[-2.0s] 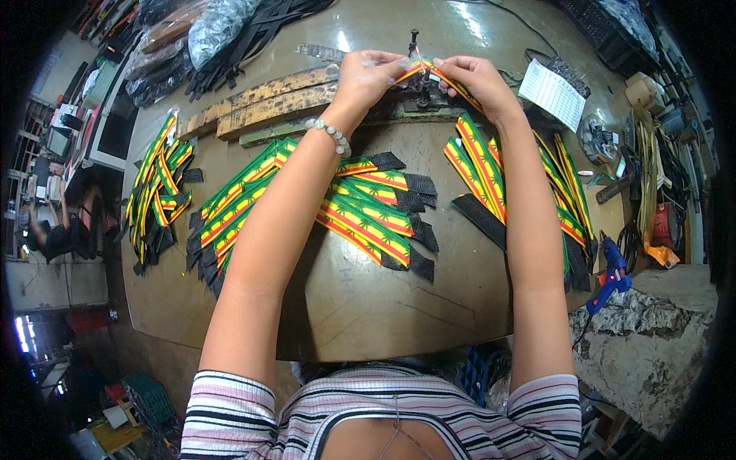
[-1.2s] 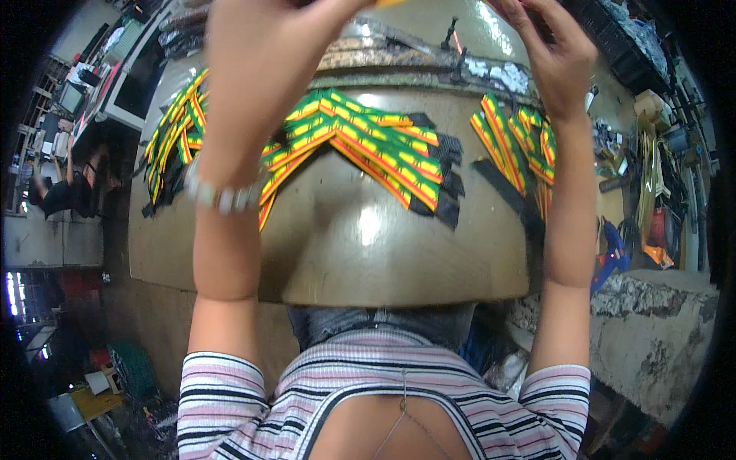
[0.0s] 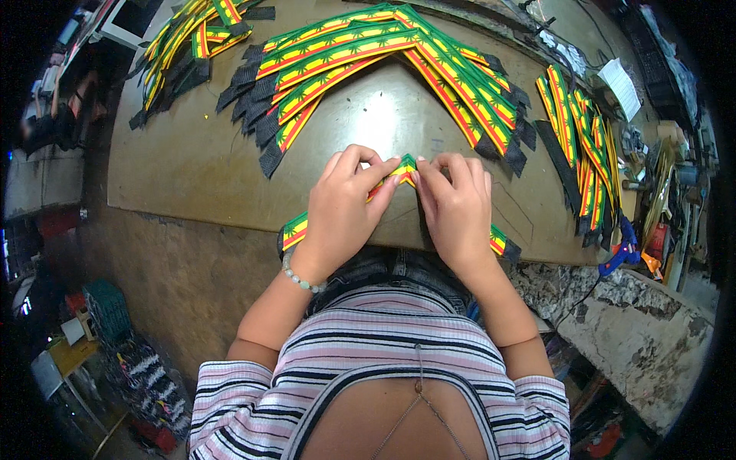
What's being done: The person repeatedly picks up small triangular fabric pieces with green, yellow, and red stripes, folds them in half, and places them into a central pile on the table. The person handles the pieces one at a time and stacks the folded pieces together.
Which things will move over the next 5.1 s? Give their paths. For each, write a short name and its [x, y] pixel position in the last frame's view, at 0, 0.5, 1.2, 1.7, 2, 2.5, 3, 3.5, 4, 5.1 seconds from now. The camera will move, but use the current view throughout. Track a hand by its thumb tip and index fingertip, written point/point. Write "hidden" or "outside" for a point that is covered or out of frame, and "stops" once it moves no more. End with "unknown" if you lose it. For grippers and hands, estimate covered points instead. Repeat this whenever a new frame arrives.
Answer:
green, yellow and red fabric strip: [376, 187] [377, 190] [386, 179] [372, 79] [337, 74] [322, 30] stops
green, yellow and red fabric strip: [460, 213] [472, 221] [434, 186] [484, 154] [446, 88] [439, 105] stops
green, yellow and red fabric strip: hidden hidden hidden hidden hidden [212, 4] [366, 147] [459, 57] [500, 7] [480, 10]
green, yellow and red fabric strip: [560, 167] [560, 167] [560, 167] [558, 149] [550, 153] [597, 136] [600, 147] [611, 41] [552, 51] [550, 56]
left hand: [394, 184]/[396, 162] [394, 185]/[395, 164] [392, 178]/[390, 156] [421, 96]/[399, 89] [392, 17]/outside [226, 13]/[213, 4] [353, 172]/[348, 141] [455, 56]/[449, 38] [520, 5]/[510, 5] [516, 7]/[507, 7]
right hand: [421, 182]/[423, 165] [425, 196]/[409, 156] [435, 190]/[437, 163] [561, 153]/[564, 146] [547, 149]/[556, 137] [608, 146]/[609, 133] [603, 161]/[607, 148] [619, 43]/[614, 40] [544, 19]/[536, 21] [537, 20]/[530, 23]

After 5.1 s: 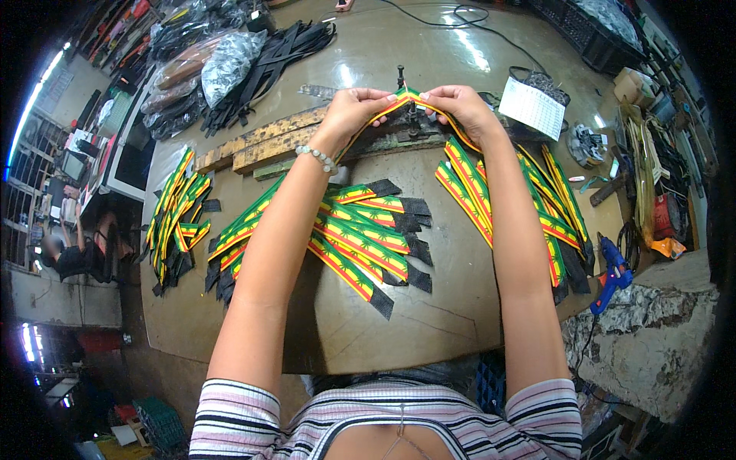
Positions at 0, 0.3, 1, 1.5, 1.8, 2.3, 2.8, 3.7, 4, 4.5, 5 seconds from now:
green, yellow and red fabric strip: [368, 124] [367, 125] [358, 126] [310, 341] [312, 340] [315, 341] [319, 340] [292, 363] [307, 343] [289, 346] [218, 263]
green, yellow and red fabric strip: [453, 124] [452, 125] [440, 108] [374, 328] [378, 320] [381, 320] [426, 340] [383, 325] [381, 326] [361, 332] [336, 254]
left hand: [395, 100]/[392, 102] [395, 100]/[392, 101] [393, 87]/[389, 85] [336, 327]/[331, 311] [338, 326]/[332, 310] [339, 326]/[332, 312] [341, 328]/[335, 314] [331, 322]/[329, 311] [330, 326]/[327, 314] [318, 332]/[316, 323] [293, 204]/[286, 177]
right hand: [420, 98]/[420, 102] [420, 97]/[421, 103] [423, 86]/[424, 90] [355, 327]/[355, 310] [357, 322]/[358, 309] [358, 324]/[358, 310] [367, 334]/[354, 310] [371, 318]/[361, 296] [365, 335]/[361, 305] [345, 346]/[344, 319] [455, 159]/[470, 148]

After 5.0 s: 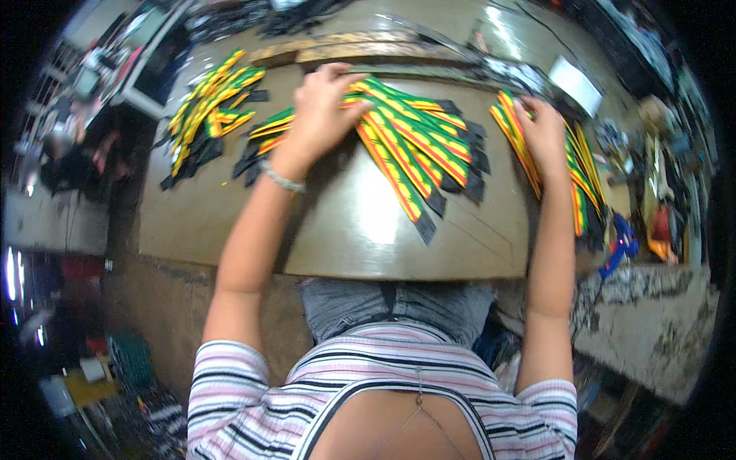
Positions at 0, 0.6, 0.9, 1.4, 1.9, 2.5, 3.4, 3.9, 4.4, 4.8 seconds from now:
green, yellow and red fabric strip: [282, 123] [305, 106] stops
green, yellow and red fabric strip: hidden [214, 100] [222, 64] [420, 65] [435, 63] [434, 65] [429, 68] [384, 143] [333, 235] [340, 239]
green, yellow and red fabric strip: [531, 117] [551, 115] [571, 71] [515, 81] [512, 85] [513, 84] [511, 82] [560, 15] [385, 232] [390, 226]
left hand: [367, 95]/[365, 71] [223, 96]/[217, 94] [233, 51]/[229, 45] [464, 39]/[458, 43] [465, 45]/[461, 49] [465, 48]/[461, 51] [467, 47]/[461, 52] outside [342, 230]/[337, 211] [345, 230]/[339, 212]
right hand: [511, 104]/[521, 102] [558, 90]/[555, 84] [566, 42]/[562, 37] [493, 46]/[488, 52] [489, 51]/[484, 57] [488, 53]/[485, 57] [488, 53]/[486, 57] [550, 9]/[549, 1] [371, 228]/[373, 214] [368, 221]/[369, 210]

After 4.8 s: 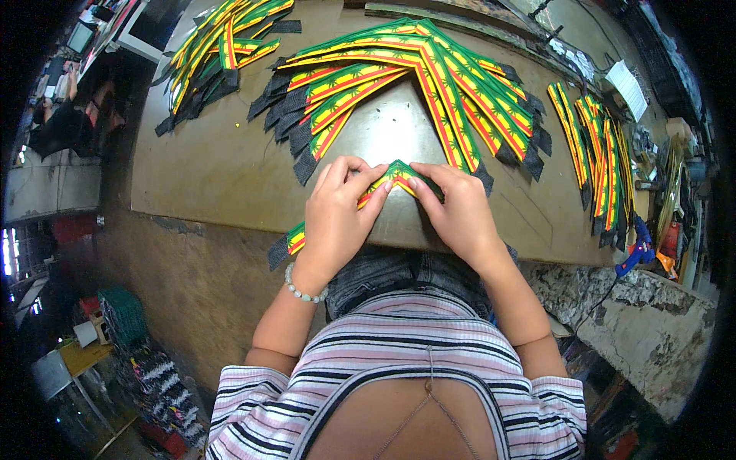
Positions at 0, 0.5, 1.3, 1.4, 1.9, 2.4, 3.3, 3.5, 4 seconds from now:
green, yellow and red fabric strip: [367, 195] [372, 196] [369, 196] [370, 193] [361, 197] [361, 18] [382, 36] stops
green, yellow and red fabric strip: [430, 189] [470, 220] [472, 222] [470, 219] [432, 203] [475, 91] [485, 105] stops
green, yellow and red fabric strip: hidden hidden hidden hidden hidden hidden [232, 15] [222, 10] outside
green, yellow and red fabric strip: hidden hidden hidden hidden hidden hidden [611, 124] [615, 118] [617, 94]
left hand: [386, 188]/[381, 167] [389, 191]/[384, 172] [387, 188]/[382, 168] [387, 187]/[382, 167] [387, 190]/[384, 171] [415, 33]/[402, 27] [241, 22]/[233, 20] [220, 4]/[216, 9] outside
right hand: [415, 182]/[415, 169] [412, 194]/[410, 166] [423, 200]/[402, 170] [423, 199]/[402, 171] [428, 197]/[426, 153] [581, 136]/[571, 121] [617, 86]/[611, 83] [618, 76]/[607, 70] [616, 56]/[603, 55]

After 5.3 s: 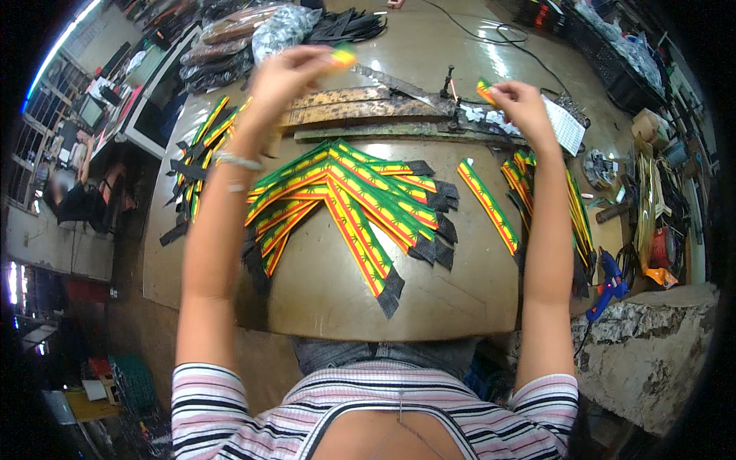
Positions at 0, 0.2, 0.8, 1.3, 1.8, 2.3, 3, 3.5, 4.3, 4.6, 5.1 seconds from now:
green, yellow and red fabric strip: [328, 62] [408, 108] [415, 112] [420, 113] [421, 113] [415, 115] [309, 284] [315, 290] [320, 292] [320, 295] [316, 287]
green, yellow and red fabric strip: [489, 94] [474, 105] [484, 121] [484, 119] [486, 120] [481, 113] [379, 271] [363, 279] [400, 300] [395, 296] [361, 288]
left hand: [331, 62]/[328, 57] [436, 88]/[433, 85] [437, 98]/[434, 96] [439, 97]/[436, 96] [439, 98]/[436, 96] [438, 96]/[435, 92] [316, 281]/[310, 266] [323, 286]/[316, 271] [324, 289]/[317, 276] [326, 290]/[318, 275] [323, 288]/[317, 270]
right hand: [488, 90]/[491, 92] [470, 94]/[469, 103] [461, 96]/[460, 105] [461, 98]/[461, 106] [461, 97]/[461, 104] [463, 88]/[463, 96] [364, 270]/[365, 256] [341, 279]/[343, 264] [348, 293]/[337, 266] [355, 298]/[335, 267] [351, 282]/[351, 261]

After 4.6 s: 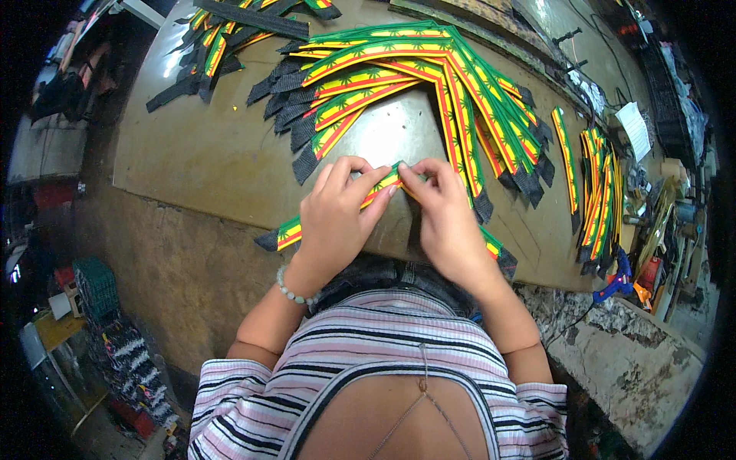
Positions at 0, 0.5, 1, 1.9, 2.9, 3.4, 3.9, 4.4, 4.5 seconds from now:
green, yellow and red fabric strip: [370, 195] [366, 186] [359, 166] [383, 39] stops
green, yellow and red fabric strip: [460, 219] [429, 200] [436, 223] [502, 122] stops
green, yellow and red fabric strip: [320, 5] [320, 5] [320, 5] [282, 5] [466, 131] [536, 27] [536, 40] stops
green, yellow and red fabric strip: [568, 162] [568, 162] [568, 162] [568, 150] [618, 110] [570, 67] [573, 84] stops
left hand: [389, 193]/[385, 171] [386, 189]/[383, 164] [408, 180]/[391, 179] outside [483, 119]/[473, 105] [547, 30]/[535, 25] [552, 41]/[541, 33] stops
right hand: [420, 210]/[405, 167] [431, 190]/[435, 165] [465, 244]/[462, 206] [572, 156]/[576, 150] [623, 119]/[615, 115] [571, 53]/[562, 49] stops

